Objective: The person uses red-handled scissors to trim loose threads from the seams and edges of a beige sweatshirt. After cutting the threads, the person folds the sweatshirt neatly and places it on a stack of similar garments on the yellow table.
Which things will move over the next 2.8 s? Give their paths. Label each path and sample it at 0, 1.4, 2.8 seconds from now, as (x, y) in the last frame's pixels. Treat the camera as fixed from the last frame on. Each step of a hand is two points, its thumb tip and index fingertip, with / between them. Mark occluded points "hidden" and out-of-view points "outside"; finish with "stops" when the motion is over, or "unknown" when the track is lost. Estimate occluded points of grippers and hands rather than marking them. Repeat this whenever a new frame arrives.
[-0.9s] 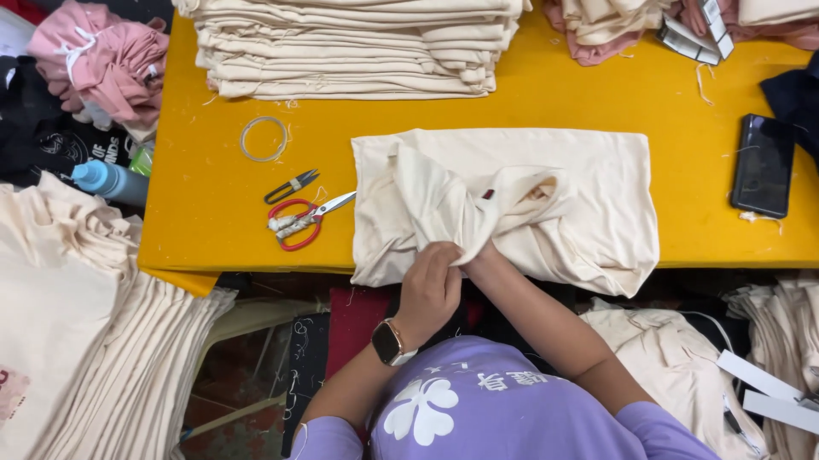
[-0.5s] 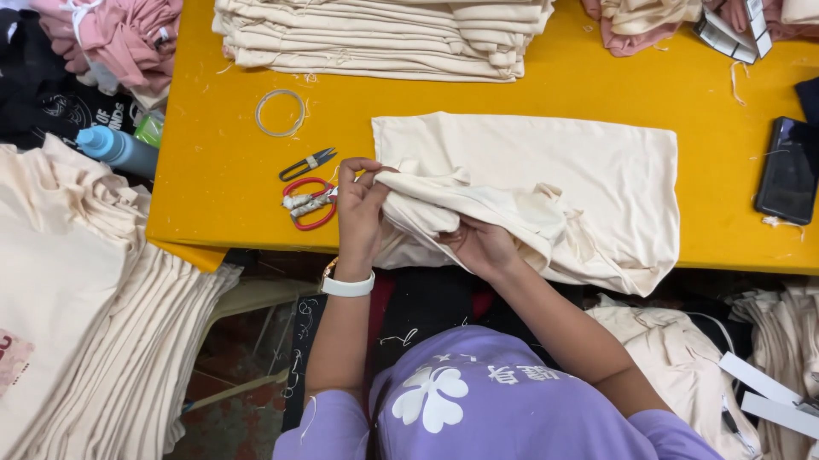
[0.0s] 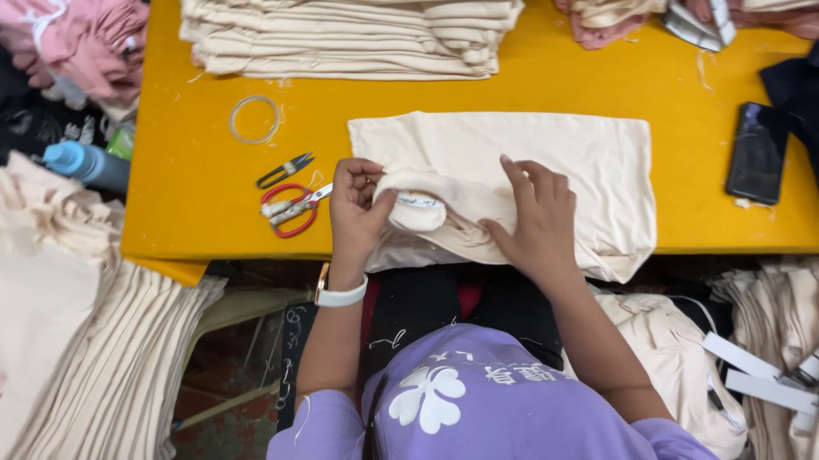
beige FUBU shirt: (496, 192) (504, 178) (482, 181)
left hand: (392, 191)/(375, 171) (462, 79)/(452, 44) (452, 107)/(470, 133)
right hand: (487, 228)/(500, 183) (731, 114)/(680, 127) (674, 159)/(627, 144)

